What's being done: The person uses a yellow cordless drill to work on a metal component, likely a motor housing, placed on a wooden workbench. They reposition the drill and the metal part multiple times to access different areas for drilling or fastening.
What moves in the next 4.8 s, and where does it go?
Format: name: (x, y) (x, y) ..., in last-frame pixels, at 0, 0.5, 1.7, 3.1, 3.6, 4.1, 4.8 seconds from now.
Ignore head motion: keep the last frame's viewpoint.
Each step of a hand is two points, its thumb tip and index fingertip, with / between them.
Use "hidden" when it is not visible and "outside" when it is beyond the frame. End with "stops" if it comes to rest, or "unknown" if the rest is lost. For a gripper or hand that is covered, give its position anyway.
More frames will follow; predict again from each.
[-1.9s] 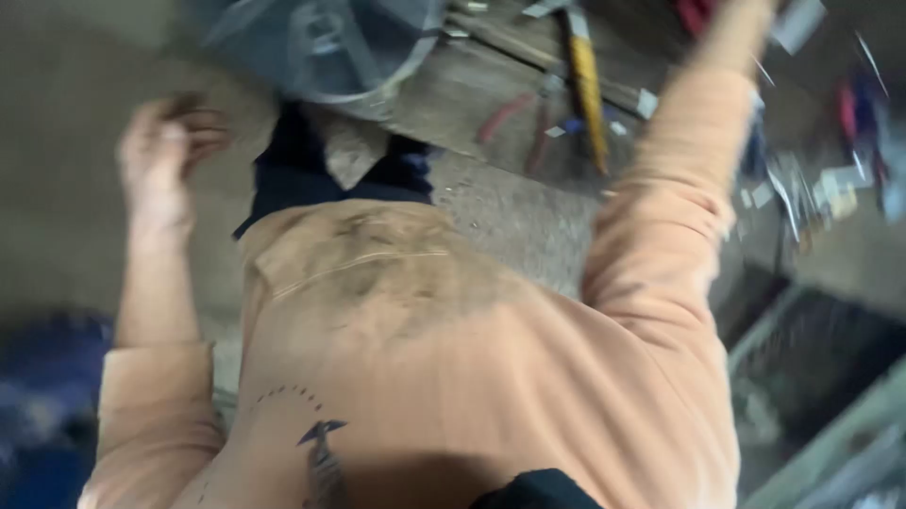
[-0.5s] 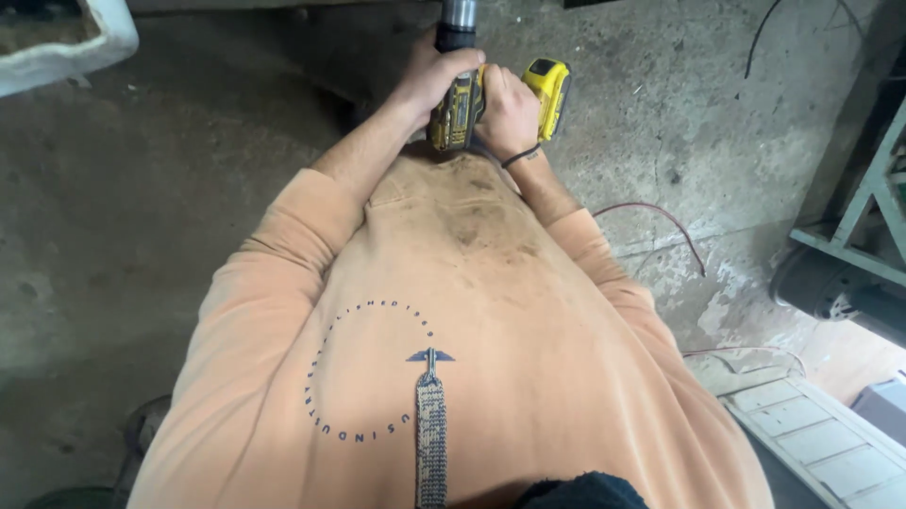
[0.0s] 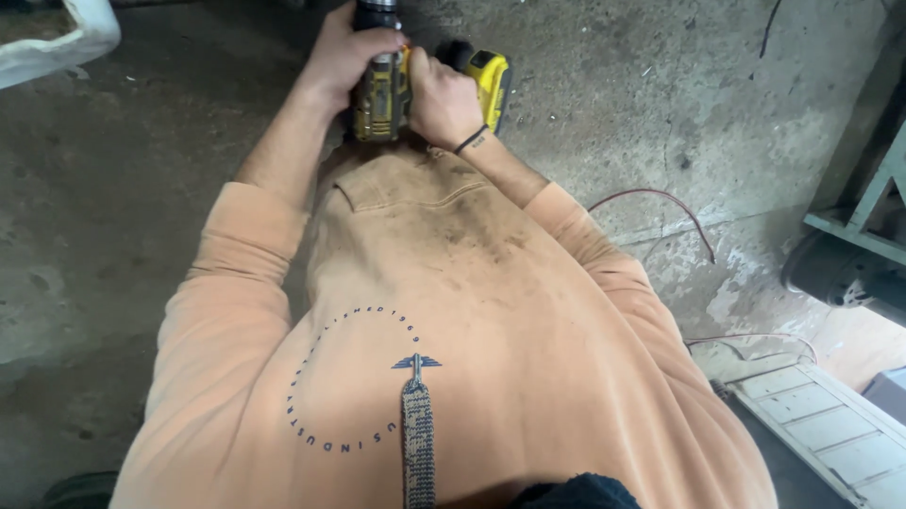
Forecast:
yellow cordless drill: (388, 85) (349, 70) (379, 91) (476, 97) (464, 108) (492, 93) (496, 78)
left hand: (398, 38)/(391, 19) (378, 36)/(378, 35) (378, 39)/(380, 34) (484, 57)/(478, 56) (471, 68)/(463, 65) (507, 56)/(498, 60) (505, 37)/(498, 36)
right hand: (414, 83)/(416, 62) (386, 82)/(386, 42) (396, 94)/(404, 63) (488, 96)/(500, 70) (478, 101)/(485, 90) (504, 100)/(516, 76) (514, 72)/(521, 44)

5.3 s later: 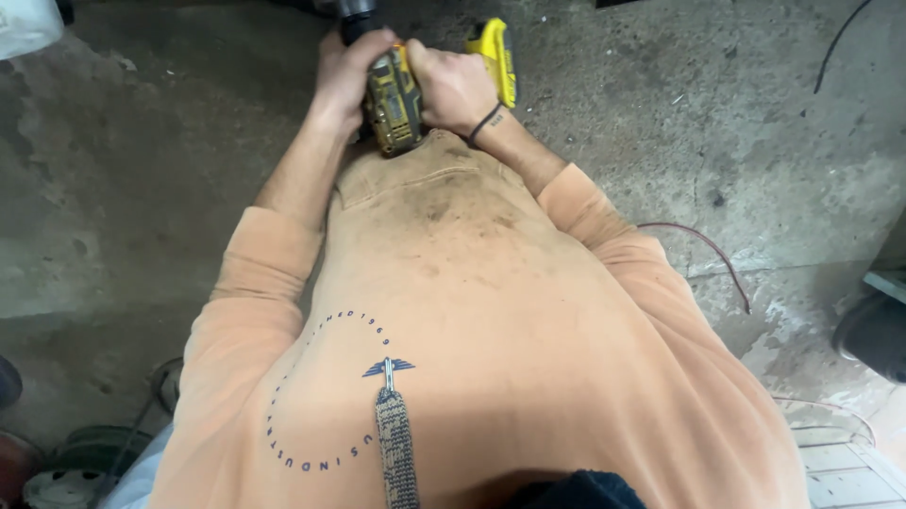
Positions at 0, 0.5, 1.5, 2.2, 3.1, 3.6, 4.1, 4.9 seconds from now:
yellow cordless drill: (396, 93) (414, 95) (509, 80) (498, 79) (519, 51) (490, 63) (449, 68) (448, 98)
left hand: (386, 35)/(380, 31) (395, 30)/(388, 31) (511, 21)/(498, 21) (504, 28)/(495, 28) outside (495, 2)/(483, 0) (473, 10)/outside (456, 68)/(445, 39)
right hand: (409, 94)/(414, 65) (426, 92)/(428, 54) (527, 79)/(528, 41) (514, 78)/(525, 49) (544, 48)/(545, 12) (509, 80)/(514, 40) (459, 79)/(481, 40) (453, 105)/(470, 59)

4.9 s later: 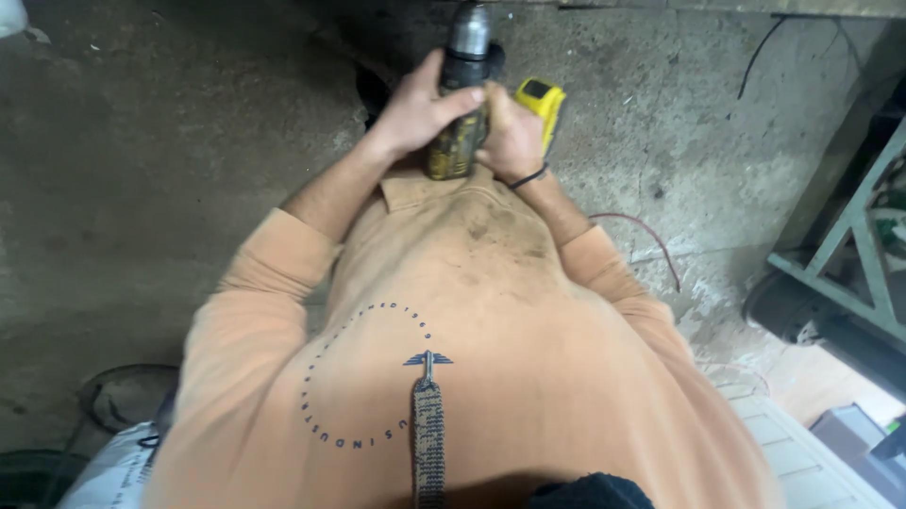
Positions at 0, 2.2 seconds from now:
yellow cordless drill: (463, 120) (616, 40)
right hand: (464, 125)/(485, 84) (594, 48)/(607, 30)

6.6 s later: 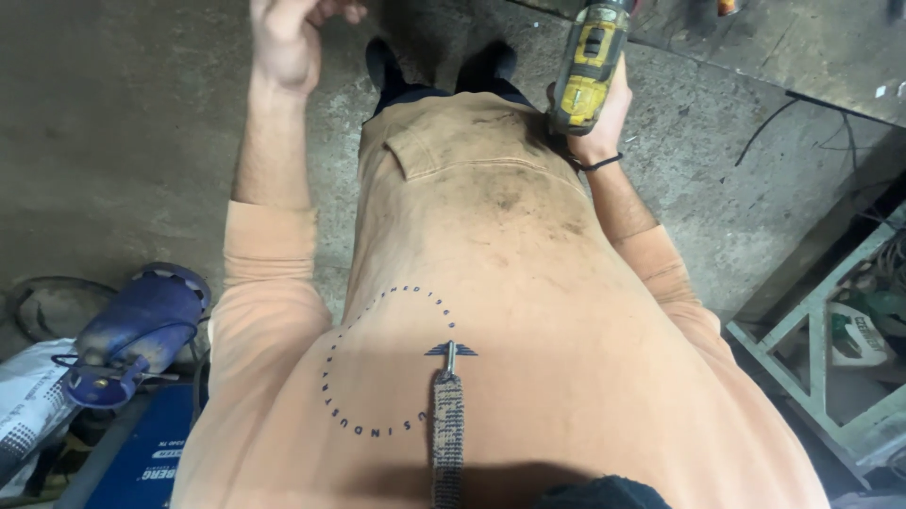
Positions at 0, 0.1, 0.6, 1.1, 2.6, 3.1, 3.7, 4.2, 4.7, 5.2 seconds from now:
yellow cordless drill: (589, 68) (584, 64) (564, 87) (795, 5) outside outside outside outside outside outside
left hand: outside outside (495, 62)/(498, 18) (489, 49)/(481, 1) outside outside outside outside outside outside
right hand: (572, 66)/(586, 44) (572, 62)/(591, 34) (557, 101)/(585, 46) (715, 39)/(710, 19) (632, 2)/outside outside outside outside outside outside

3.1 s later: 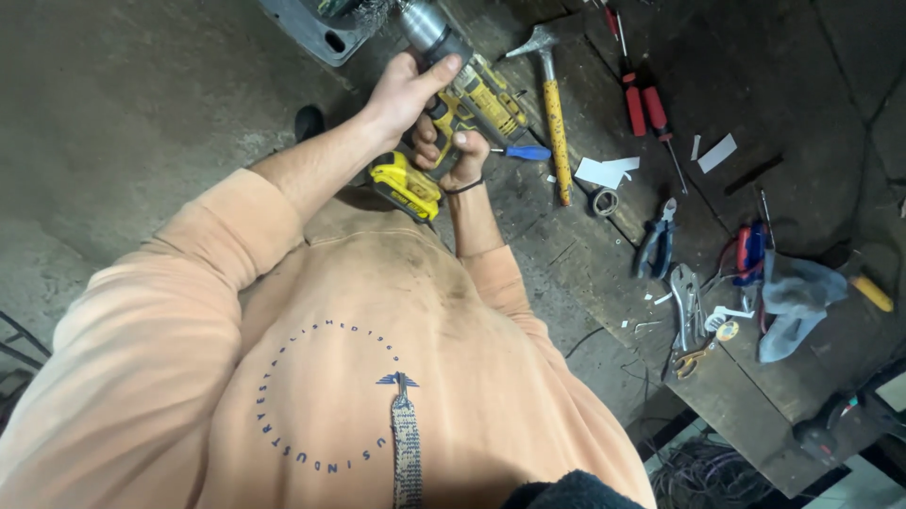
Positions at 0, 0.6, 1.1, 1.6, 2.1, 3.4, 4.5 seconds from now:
yellow cordless drill: (473, 96) (494, 93) (457, 113) (457, 108) (450, 110) (438, 132) (426, 145)
left hand: (456, 59)/(459, 67) (468, 37)/(471, 65) (434, 75)/(442, 96) (435, 60)/(432, 94) (424, 67)/(422, 100) (416, 89)/(416, 115) (400, 105)/(402, 124)
right hand: (462, 137)/(430, 104) (463, 123)/(450, 96) (438, 149)/(421, 125) (437, 137)/(419, 114) (431, 143)/(412, 120) (417, 159)/(397, 136) (406, 172)/(386, 149)

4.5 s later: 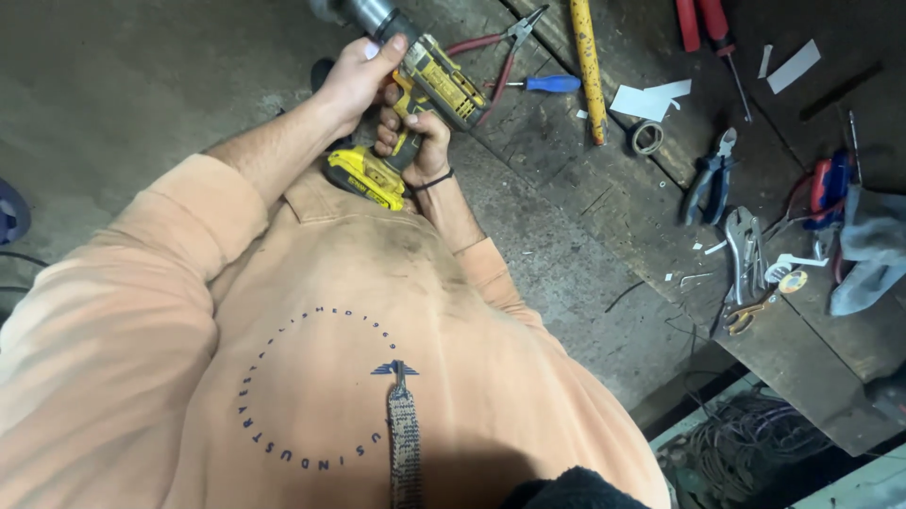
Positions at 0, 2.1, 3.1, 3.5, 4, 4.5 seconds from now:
yellow cordless drill: (435, 85) (666, 21) (530, 12) (471, 8) (469, 4) (446, 1)
left hand: (400, 38)/(406, 63) outside outside outside outside outside
right hand: (413, 118)/(390, 94) (681, 42)/(715, 5) unknown

